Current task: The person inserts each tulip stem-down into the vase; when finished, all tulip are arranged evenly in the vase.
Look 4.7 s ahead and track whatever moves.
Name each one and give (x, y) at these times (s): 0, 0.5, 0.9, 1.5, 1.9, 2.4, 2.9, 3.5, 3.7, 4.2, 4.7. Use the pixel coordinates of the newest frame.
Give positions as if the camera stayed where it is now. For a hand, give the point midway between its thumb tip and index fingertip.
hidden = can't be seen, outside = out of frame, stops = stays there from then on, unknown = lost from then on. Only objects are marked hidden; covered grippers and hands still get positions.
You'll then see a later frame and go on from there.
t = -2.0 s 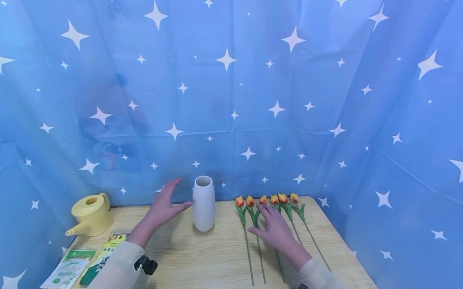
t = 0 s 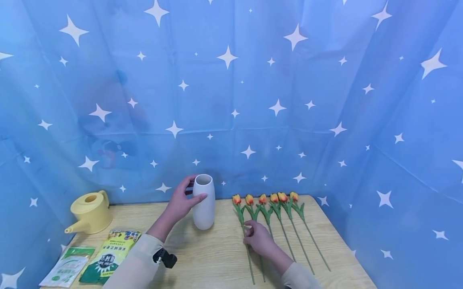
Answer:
yellow-orange tulip: (242, 224) (241, 221) (245, 212) (252, 201) (253, 197) (254, 185) (254, 167) (254, 151) (253, 149) (238, 147) (222, 152)
right hand: (250, 232) (249, 229) (249, 223) (253, 212) (253, 206) (254, 192) (254, 173) (254, 154) (253, 149) (241, 147) (225, 153)

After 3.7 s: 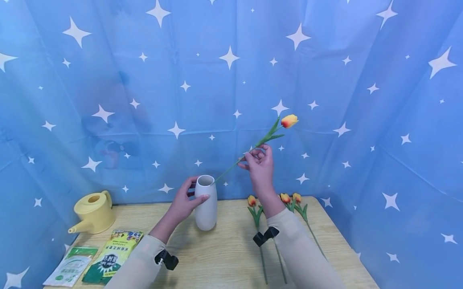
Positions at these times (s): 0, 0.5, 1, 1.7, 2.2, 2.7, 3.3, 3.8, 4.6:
yellow-orange tulip: (255, 149) (240, 148) (224, 153) (209, 162) (207, 167) (203, 178) (202, 182) stops
right hand: (256, 150) (243, 148) (227, 154) (215, 164) (212, 172) (210, 173) (221, 179) (236, 191) (257, 211)

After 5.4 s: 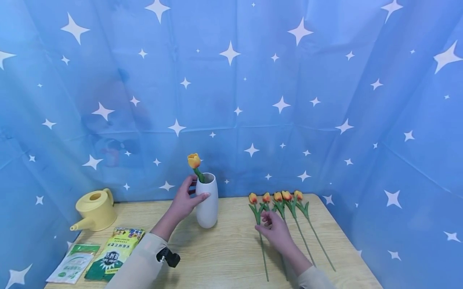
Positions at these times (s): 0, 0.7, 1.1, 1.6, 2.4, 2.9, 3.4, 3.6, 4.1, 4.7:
yellow-orange tulip: (258, 223) (260, 225) (260, 225) (259, 225) (255, 216) (258, 210) (264, 209) (263, 207) (271, 192) (276, 178)
right hand: (264, 222) (266, 227) (266, 226) (265, 226) (262, 219) (263, 214) (262, 211) (263, 209) (271, 193) (276, 178)

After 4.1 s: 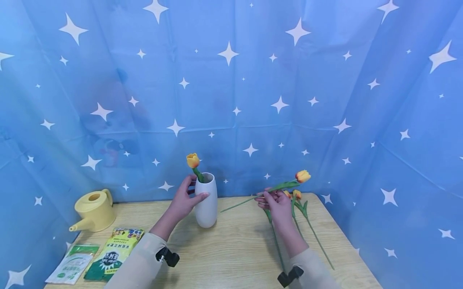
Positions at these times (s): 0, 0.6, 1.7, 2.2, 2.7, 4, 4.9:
yellow-orange tulip: (270, 191) (274, 178) (266, 153) (249, 147) (232, 149) (206, 163) (204, 169)
right hand: (269, 192) (274, 177) (264, 152) (247, 149) (232, 151) (210, 166) (209, 171)

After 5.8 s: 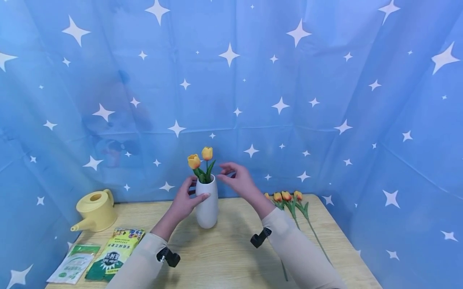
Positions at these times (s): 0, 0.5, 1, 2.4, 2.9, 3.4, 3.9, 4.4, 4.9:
yellow-orange tulip: (271, 205) (271, 205) (271, 205) (271, 223) (269, 223) (267, 221) (269, 210) (272, 207) (271, 197)
right hand: (224, 171) (248, 183) (268, 200) (278, 224) (277, 226) (275, 222) (276, 213) (276, 208) (276, 198)

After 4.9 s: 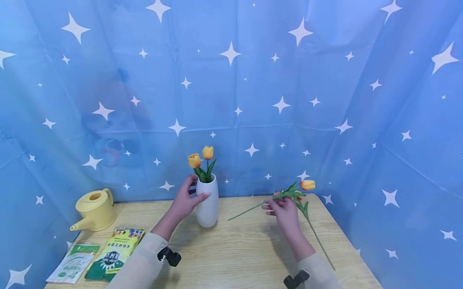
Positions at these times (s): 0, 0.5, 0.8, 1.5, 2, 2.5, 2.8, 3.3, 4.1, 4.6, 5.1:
yellow-orange tulip: (277, 197) (281, 179) (284, 170) (276, 148) (259, 139) (244, 138) (234, 141) (223, 148) (216, 162) (214, 170) (213, 173)
right hand: (277, 198) (280, 179) (282, 169) (273, 149) (256, 141) (244, 140) (235, 142) (225, 151) (219, 167) (219, 165) (218, 171)

